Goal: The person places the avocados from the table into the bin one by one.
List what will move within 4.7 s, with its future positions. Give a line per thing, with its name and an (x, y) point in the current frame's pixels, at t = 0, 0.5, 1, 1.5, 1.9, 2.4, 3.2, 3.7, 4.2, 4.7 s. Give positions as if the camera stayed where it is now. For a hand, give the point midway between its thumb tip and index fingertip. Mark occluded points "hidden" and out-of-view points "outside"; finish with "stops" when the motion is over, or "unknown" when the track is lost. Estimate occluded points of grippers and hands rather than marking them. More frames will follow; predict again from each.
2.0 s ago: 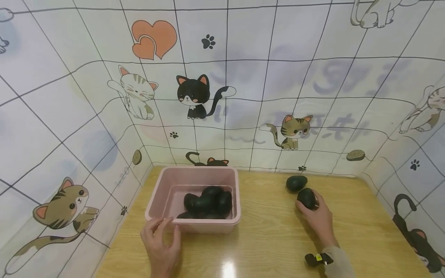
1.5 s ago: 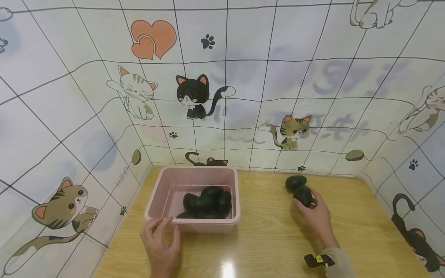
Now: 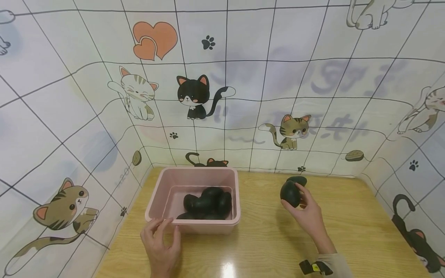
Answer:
dark green avocado: (291, 194) (287, 195) (284, 194) (277, 194) (271, 194) (261, 194) (237, 196) (230, 194) (224, 205) (224, 205)
right hand: (293, 193) (289, 193) (286, 193) (279, 192) (272, 193) (261, 192) (237, 195) (229, 194) (227, 193) (232, 194)

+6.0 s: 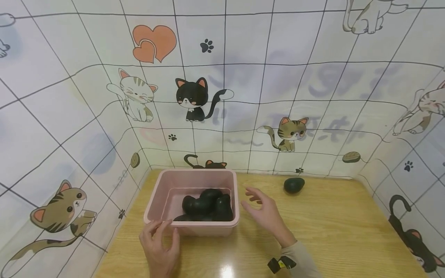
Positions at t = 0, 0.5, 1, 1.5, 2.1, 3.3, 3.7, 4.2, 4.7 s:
right hand: (246, 195) (249, 197) (253, 198) (258, 200) (264, 201) (274, 198) (279, 193) (289, 187) (293, 186)

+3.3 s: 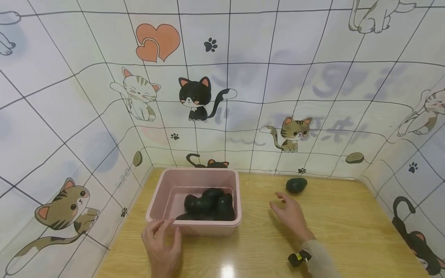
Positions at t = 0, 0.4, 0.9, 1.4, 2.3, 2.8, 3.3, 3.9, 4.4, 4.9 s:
dark green avocado: (296, 185) (296, 185) (296, 185) (295, 185) (294, 184) (291, 187) (292, 188) (296, 192) (296, 193) (292, 194)
right hand: (276, 198) (281, 193) (291, 187) (296, 186) (294, 183) (292, 186) (293, 186) (297, 190) (297, 191) (293, 192)

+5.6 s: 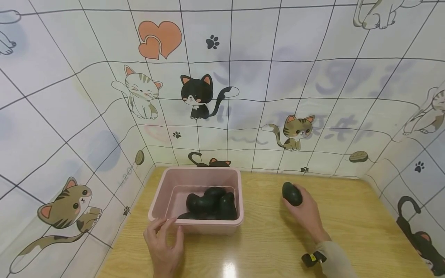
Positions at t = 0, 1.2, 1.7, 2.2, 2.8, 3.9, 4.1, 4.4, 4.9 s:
dark green avocado: (292, 194) (288, 195) (285, 194) (281, 194) (272, 193) (247, 187) (242, 186) (235, 186) (230, 182)
right hand: (292, 192) (287, 193) (284, 193) (279, 194) (271, 192) (245, 186) (240, 185) (232, 186) (226, 182)

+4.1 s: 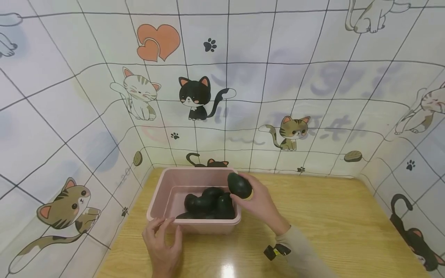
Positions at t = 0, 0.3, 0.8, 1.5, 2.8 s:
dark green avocado: (240, 185) (233, 185) (228, 182) (222, 186) (222, 186)
right hand: (237, 185) (230, 185) (224, 181) (224, 178) unknown

